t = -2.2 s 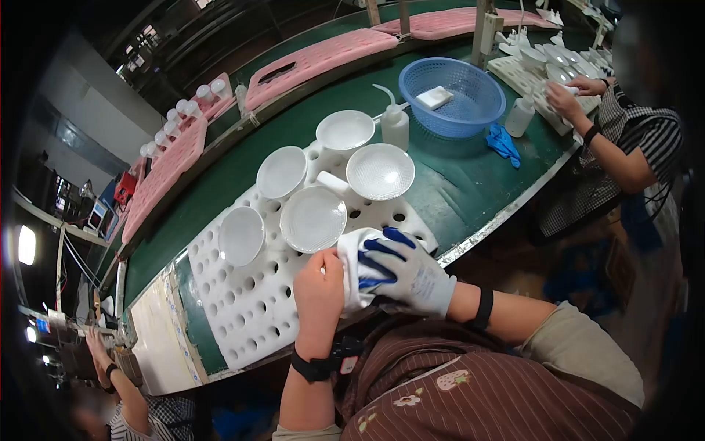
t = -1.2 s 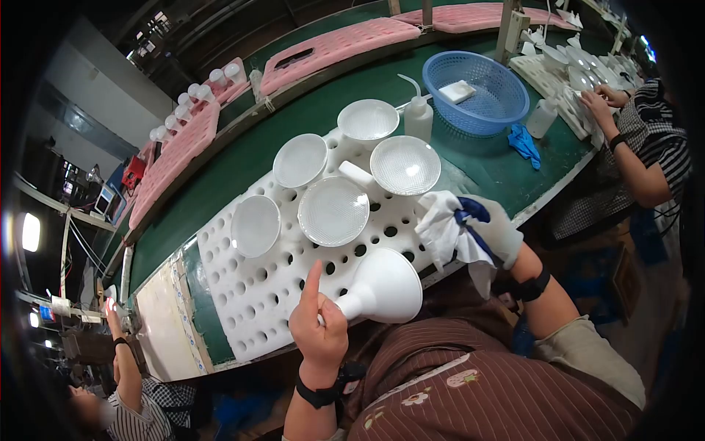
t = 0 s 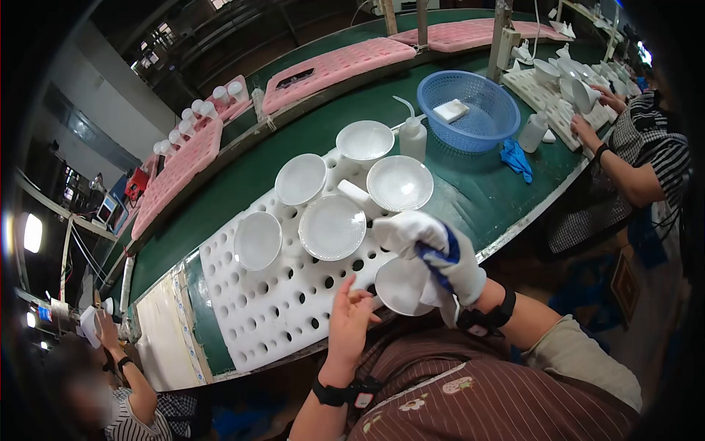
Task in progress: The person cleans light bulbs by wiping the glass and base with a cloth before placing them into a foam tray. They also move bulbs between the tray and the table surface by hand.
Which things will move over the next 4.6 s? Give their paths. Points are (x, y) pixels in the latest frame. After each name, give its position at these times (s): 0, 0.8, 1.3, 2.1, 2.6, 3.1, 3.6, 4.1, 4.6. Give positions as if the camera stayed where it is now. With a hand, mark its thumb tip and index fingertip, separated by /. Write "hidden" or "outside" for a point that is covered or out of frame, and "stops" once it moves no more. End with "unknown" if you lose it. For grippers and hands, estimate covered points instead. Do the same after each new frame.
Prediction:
white reflector light bulb: (403, 284) (375, 301) (315, 305) (357, 321) (352, 321) (375, 311) (360, 318) (382, 322) (346, 335)
white wiping cloth: (419, 248) (425, 244) (380, 317) (380, 290) (397, 298) (428, 324) (412, 327) (433, 336) (417, 312)
left hand: (366, 299)/(350, 275) (348, 333)/(369, 281) (275, 338)/(309, 292) (369, 365)/(307, 292) (367, 372)/(299, 292) (303, 310)/(287, 277) (306, 301)/(266, 268) (376, 329)/(361, 287) (372, 324)/(369, 307)
right hand: (417, 255)/(415, 220) (444, 210)/(429, 201) (406, 329)/(382, 311) (371, 289)/(368, 271) (388, 285)/(377, 276) (390, 284)/(364, 291) (380, 277)/(355, 286) (381, 300)/(359, 300) (396, 297)/(381, 285)

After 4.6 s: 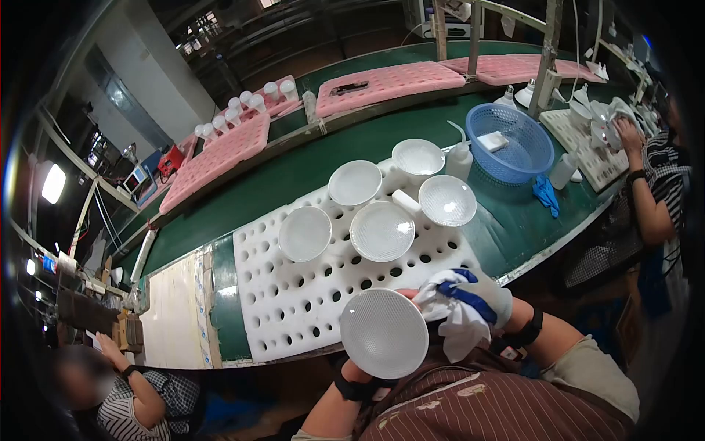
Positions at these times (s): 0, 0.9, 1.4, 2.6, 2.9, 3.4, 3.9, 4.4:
white reflector light bulb: (383, 333) (352, 310) (309, 291) (189, 303) stops
white reflector light bulb: (305, 234) (305, 234) (305, 234) (305, 234) (305, 234) (288, 239) (404, 304) (420, 306)
white wiping cloth: (456, 314) (470, 291) (466, 284) (459, 286) (457, 284) (470, 292) (416, 331) (456, 347)
left hand: (419, 320)/(417, 304) (343, 331)/(330, 317) (290, 303)/(280, 294) (160, 296)/(158, 294) (231, 265)/(240, 260) (275, 251)/(281, 240) (391, 312)/(390, 273) (377, 309)/(422, 301)
right hand: (440, 298)/(426, 287) (465, 267)/(457, 255) (459, 259)/(450, 251) (456, 272)/(450, 255) (454, 272)/(450, 255) (468, 276)/(463, 255) (426, 334)/(415, 298) (456, 281)/(441, 274)

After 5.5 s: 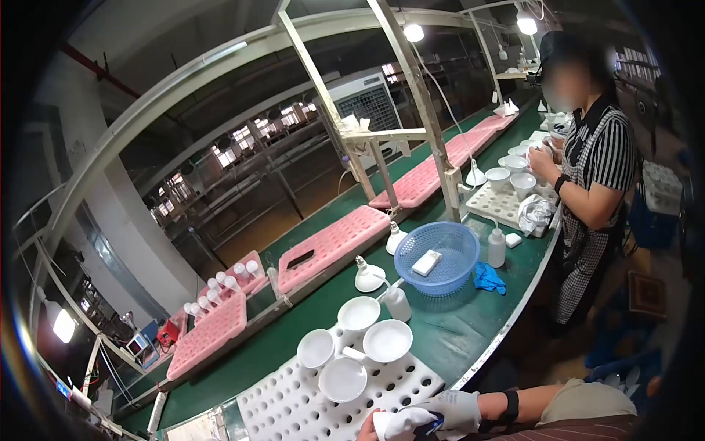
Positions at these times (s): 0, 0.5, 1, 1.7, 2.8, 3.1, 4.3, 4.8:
white reflector light bulb: (386, 426) (397, 416) (386, 428) (393, 437) (404, 422) (414, 422) (409, 415) (393, 411)
white wiping cloth: (408, 423) (427, 405) (401, 425) (401, 438) (413, 426) (411, 375) (412, 374) (446, 339)
left hand: (391, 424)/(390, 402) (388, 436)/(377, 399) (371, 433)/(366, 404) (370, 425)/(369, 408) (413, 432)/(408, 413) (414, 435)/(405, 415) (405, 428)/(394, 418) outside/(357, 430)
right hand: (433, 433)/(409, 416) (421, 418)/(414, 408) (418, 432)/(392, 409) (419, 437)/(390, 416) (418, 425)/(384, 402) (407, 382)/(398, 377) (412, 375)/(408, 368) (449, 343)/(452, 313)

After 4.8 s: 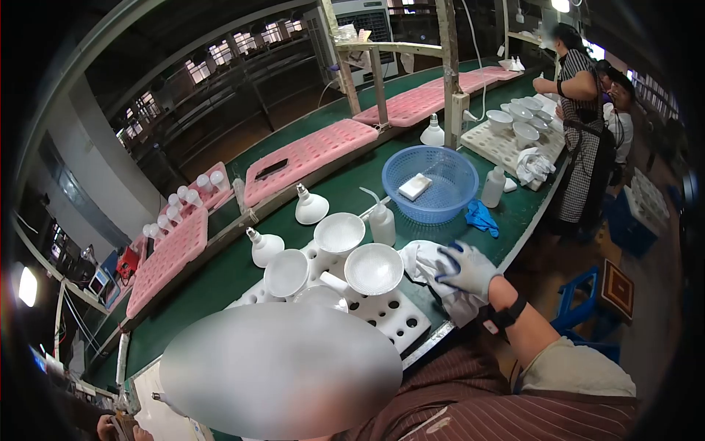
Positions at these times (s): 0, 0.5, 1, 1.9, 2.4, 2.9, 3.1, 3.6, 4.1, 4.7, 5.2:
white reflector light bulb: (379, 358) (360, 352) (364, 346) (372, 337) (369, 347) (380, 338) (388, 334) (383, 335) (389, 338) (380, 333) (384, 329)
small white sponge block: (334, 282) (334, 282) (327, 266) (365, 285) (363, 290) (408, 314) (392, 331) (395, 328) (411, 303) (390, 335) (387, 330)
left hand: (349, 393)/(335, 377) (351, 376)/(337, 365) (352, 359)/(344, 354) (386, 334)/(373, 328) (348, 347)/(345, 348) (355, 352)/(351, 353) (384, 351)/(378, 349) (369, 341)/(365, 344) (371, 349)/(366, 350) (356, 334)/(355, 339) (391, 356)/(379, 351)
right hand: (439, 281)/(443, 247) (368, 279)/(364, 242) (348, 283)/(332, 260) (394, 321)/(383, 298) (382, 315)/(372, 288) (426, 341)/(407, 313) (411, 366)/(392, 343) (416, 356)/(397, 337) (425, 325)/(410, 301) (414, 361)/(396, 345) (410, 352)/(391, 334)

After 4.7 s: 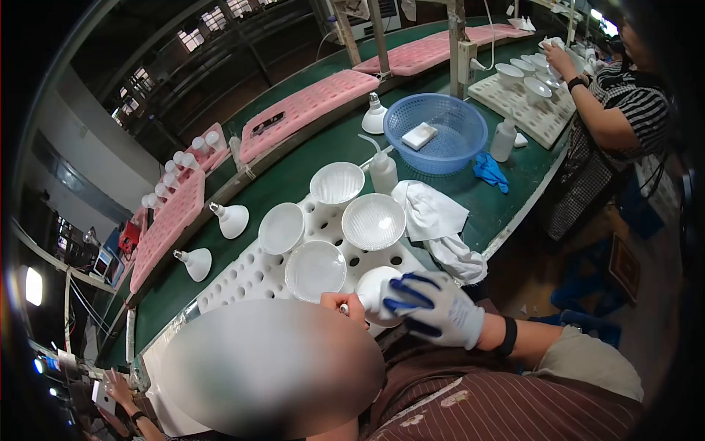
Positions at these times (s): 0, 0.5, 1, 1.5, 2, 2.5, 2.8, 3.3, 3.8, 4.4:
white reflector light bulb: (377, 295) (382, 291) (380, 295) (364, 280) (363, 291) (376, 290) (374, 291) (383, 292) (382, 286) (386, 294)
small white sponge block: (388, 298) (385, 292) hidden hidden hidden (375, 284) (406, 259) (403, 264) stops
left hand: (351, 296)/(350, 302) (388, 322)/(375, 316) (368, 318)/(357, 315) (360, 281)/(345, 277) (373, 306)/(356, 302) (389, 320)/(381, 313) (349, 313)/(337, 310) (371, 325)/(363, 319) (383, 320)/(377, 316) (370, 322)/(361, 320)
right hand: (413, 327)/(393, 310) (409, 317)/(389, 297) (412, 299)/(397, 280) (411, 288)/(392, 265) (407, 301)/(392, 273) (403, 313)/(380, 288) (423, 280)/(408, 253) (420, 288)/(403, 261) (401, 319)/(379, 298) (420, 285)/(403, 264)

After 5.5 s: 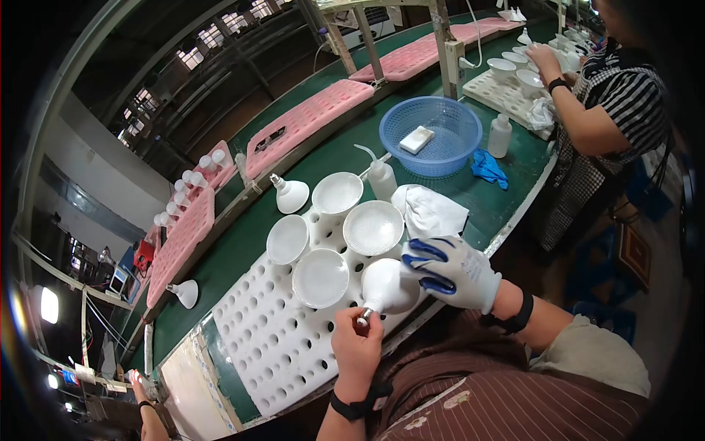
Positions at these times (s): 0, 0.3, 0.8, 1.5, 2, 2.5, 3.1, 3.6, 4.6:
white reflector light bulb: (387, 288) (389, 291) (401, 289) (384, 312) (374, 311) (409, 294) (386, 298) (406, 302) (402, 310)
white wiping cloth: (432, 215) (432, 215) (432, 215) (432, 215) (430, 229) (419, 261) (398, 283) (427, 283) (435, 289)
small white sponge block: (408, 265) (403, 271) (419, 252) (329, 229) (328, 239) stops
left hand: (376, 315)/(365, 315) (392, 332)/(388, 325) (415, 329)/(412, 320) (387, 327)/(382, 325) (365, 324)/(362, 320) (416, 312)/(411, 312) (367, 299)/(366, 303) (358, 294)/(367, 299) (357, 319)/(398, 297)
right hand: (427, 286)/(407, 263) (424, 288)/(401, 269) (436, 270)/(420, 246) (350, 243)/(336, 232) (415, 197)/(411, 176) (413, 304)/(400, 283) (395, 304)/(381, 278) (424, 275)/(404, 249) (420, 254)/(399, 232)

